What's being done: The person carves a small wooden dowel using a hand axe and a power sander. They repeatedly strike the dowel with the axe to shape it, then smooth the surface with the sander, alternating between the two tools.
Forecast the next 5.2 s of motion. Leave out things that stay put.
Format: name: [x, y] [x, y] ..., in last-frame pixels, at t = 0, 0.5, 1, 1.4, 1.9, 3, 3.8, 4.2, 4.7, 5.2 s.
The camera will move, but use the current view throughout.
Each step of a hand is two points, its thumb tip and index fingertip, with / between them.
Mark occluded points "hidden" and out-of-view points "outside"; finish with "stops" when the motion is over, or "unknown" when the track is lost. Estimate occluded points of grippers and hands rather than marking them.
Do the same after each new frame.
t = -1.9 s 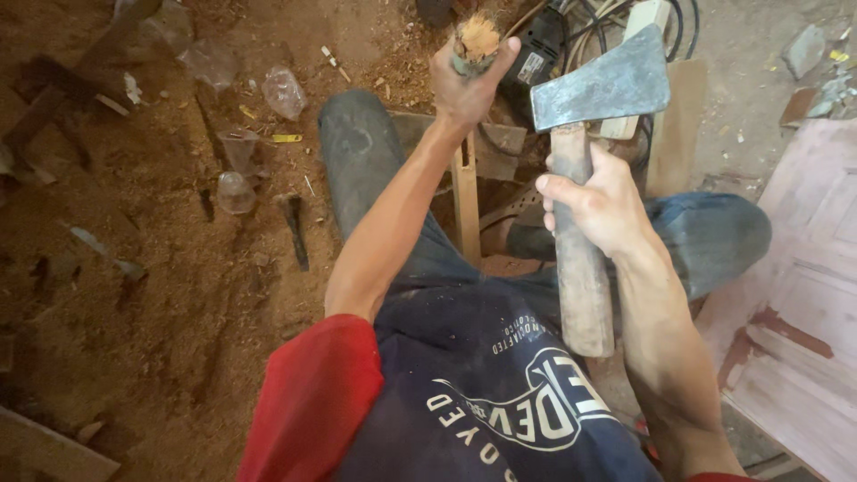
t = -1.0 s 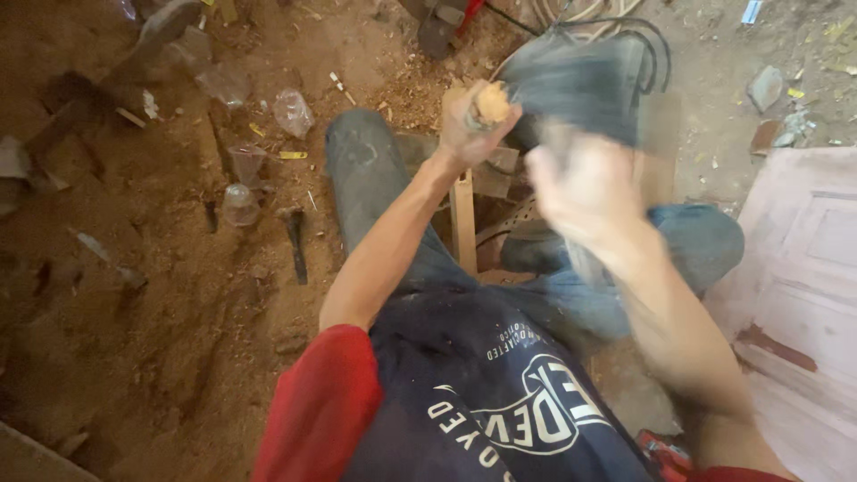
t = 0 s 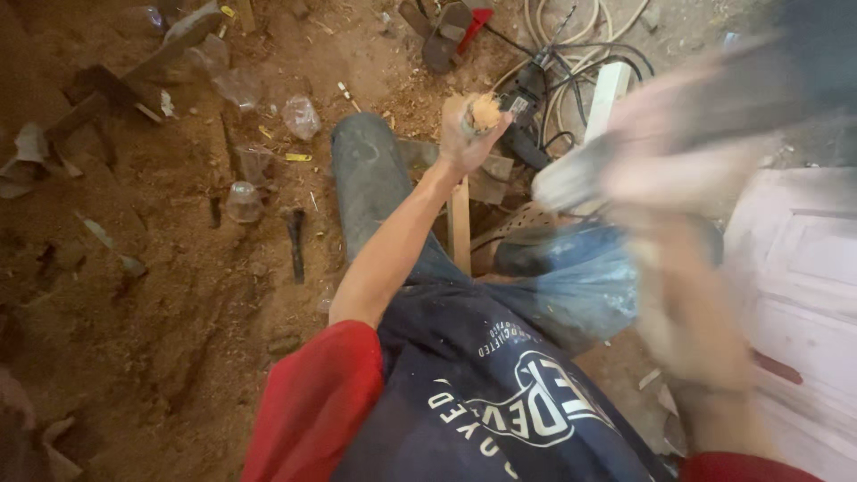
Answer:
hand axe with wooden handle: [716, 107] [683, 83] [661, 75] [611, 93] [576, 105] [539, 141] [551, 147] [537, 224] [538, 225] [569, 200]
chisel with frayed wooden handle: [479, 118] [469, 107] [467, 96] [466, 89] [465, 100] [464, 84] [463, 95] [464, 132] [454, 74] [475, 95]
left hand: [506, 122]/[490, 118] [495, 109]/[480, 104] [497, 102]/[484, 103] [493, 95]/[482, 104] [493, 103]/[486, 104] [492, 92]/[486, 101] [487, 91]/[479, 83] [487, 107]/[485, 109] [489, 73]/[480, 84] [507, 96]/[496, 97]
right hand: [529, 151]/[548, 127] [536, 128]/[546, 119] [558, 75]/[567, 73] [563, 120]/[578, 106] [544, 131]/[564, 98] [518, 157]/[524, 149] [523, 164]/[527, 166] [522, 234]/[521, 235] [520, 233]/[523, 234] [543, 211]/[549, 201]

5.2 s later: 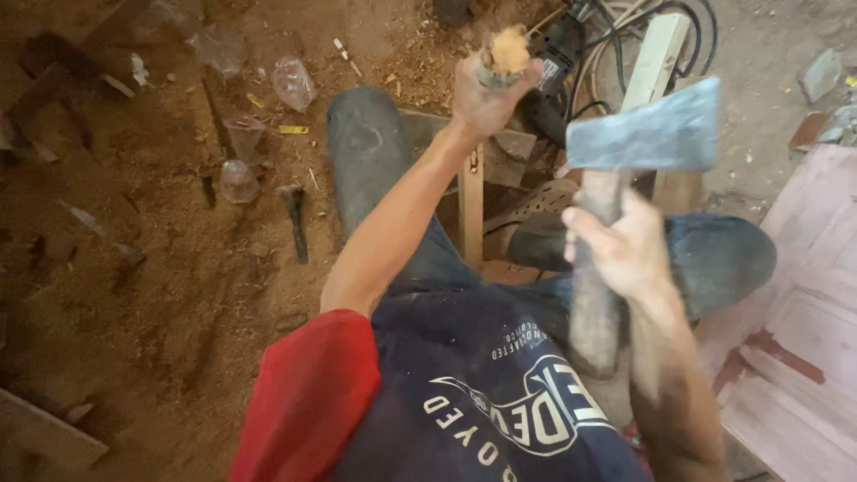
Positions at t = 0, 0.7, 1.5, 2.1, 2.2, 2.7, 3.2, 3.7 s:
hand axe with wooden handle: [604, 198] [737, 40] [563, 142] [615, 104] [776, 96] [648, 95] [590, 119] [551, 142]
chisel with frayed wooden handle: [501, 63] [501, 40] [497, 112] [498, 70] [493, 72] [502, 72] [497, 78] [490, 115]
left hand: [539, 66]/[525, 66] [531, 47]/[522, 50] [548, 83]/[527, 46] [529, 82]/[516, 83] [525, 87]/[517, 80] [525, 91]/[513, 84] [528, 86]/[512, 75] [478, 72]/[474, 42]
right hand: [573, 209]/[580, 197] [688, 17]/outside [552, 151]/[564, 127] [576, 137]/[630, 114] [674, 87]/[728, 51] [616, 130]/[643, 80] [575, 144]/[608, 126] [537, 156]/[553, 115]

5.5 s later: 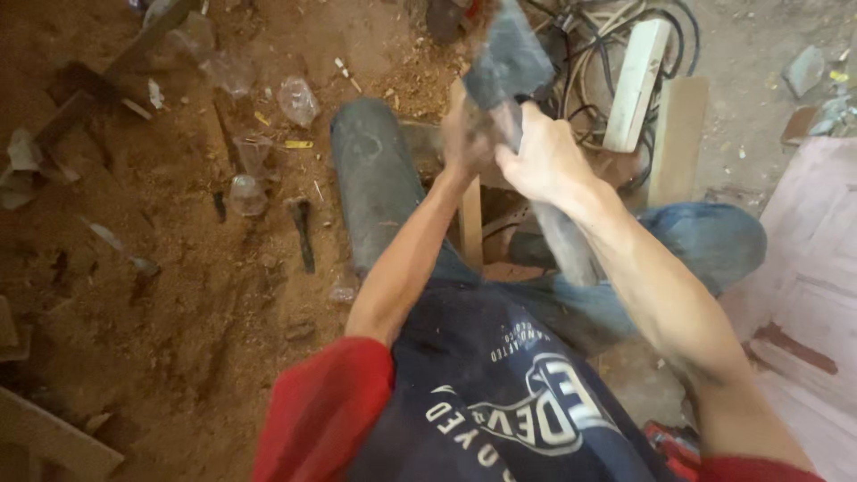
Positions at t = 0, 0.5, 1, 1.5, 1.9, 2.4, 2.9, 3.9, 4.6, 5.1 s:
hand axe with wooden handle: [516, 131] [515, 138] [523, 191] [514, 182] [522, 176] [514, 183] [638, 163] [748, 203] [555, 217] [553, 249]
chisel with frayed wooden handle: [475, 123] [470, 122] [473, 67] [472, 87] [470, 59] [454, 90] [489, 162] [480, 120] [493, 175] [470, 144]
left hand: [502, 114]/[485, 89] [484, 99]/[482, 91] [492, 71]/[483, 63] [489, 46]/[478, 41] [491, 54]/[480, 56] [484, 88]/[476, 104] [520, 162]/[502, 156] [506, 123]/[491, 110] [509, 182]/[501, 163] [507, 133]/[494, 134]
right hand: [504, 126]/[522, 107] [505, 149]/[523, 122] [506, 189]/[508, 191] [501, 176]/[501, 172] [505, 187]/[511, 189] [500, 189]/[503, 192] [588, 184]/[589, 182] [597, 194]/[617, 167] [532, 218]/[544, 196] [532, 252]/[534, 251]

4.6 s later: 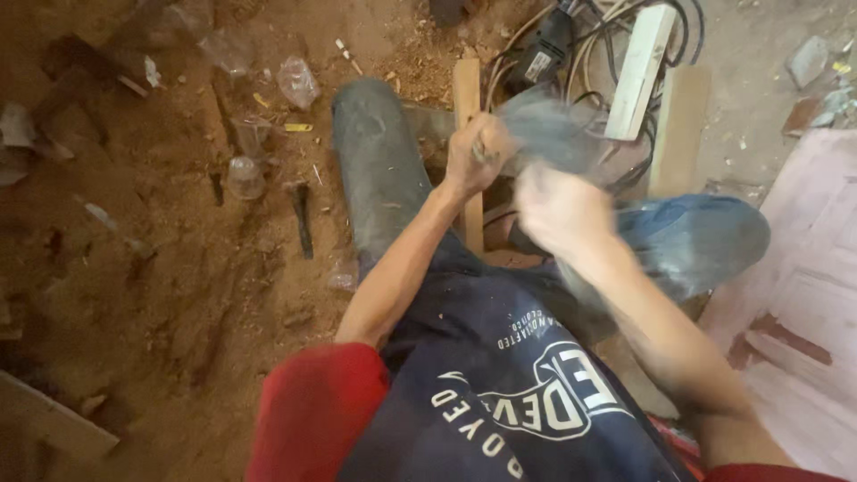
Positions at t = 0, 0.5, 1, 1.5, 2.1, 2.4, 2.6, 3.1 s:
hand axe with wooden handle: [552, 181] [550, 219] [558, 222] [660, 197] [726, 152] [536, 179] [731, 138] [738, 101]
chisel with frayed wooden handle: [487, 145] [464, 111] [466, 80] [459, 101] [488, 96] [482, 117] [489, 90] [488, 92]
left hand: [505, 152]/[496, 132] [502, 99]/[488, 101] [508, 67]/[494, 64] [497, 95]/[483, 100] [517, 100]/[501, 91] [509, 111]/[503, 100] [512, 104]/[504, 91] [509, 106]/[498, 93]
right hand: [529, 183]/[541, 160] [528, 223]/[530, 223] [536, 227]/[542, 229] [619, 217]/[628, 200] [613, 167]/[625, 154] [521, 181]/[538, 165] [626, 144]/[648, 122] [612, 149]/[641, 104]

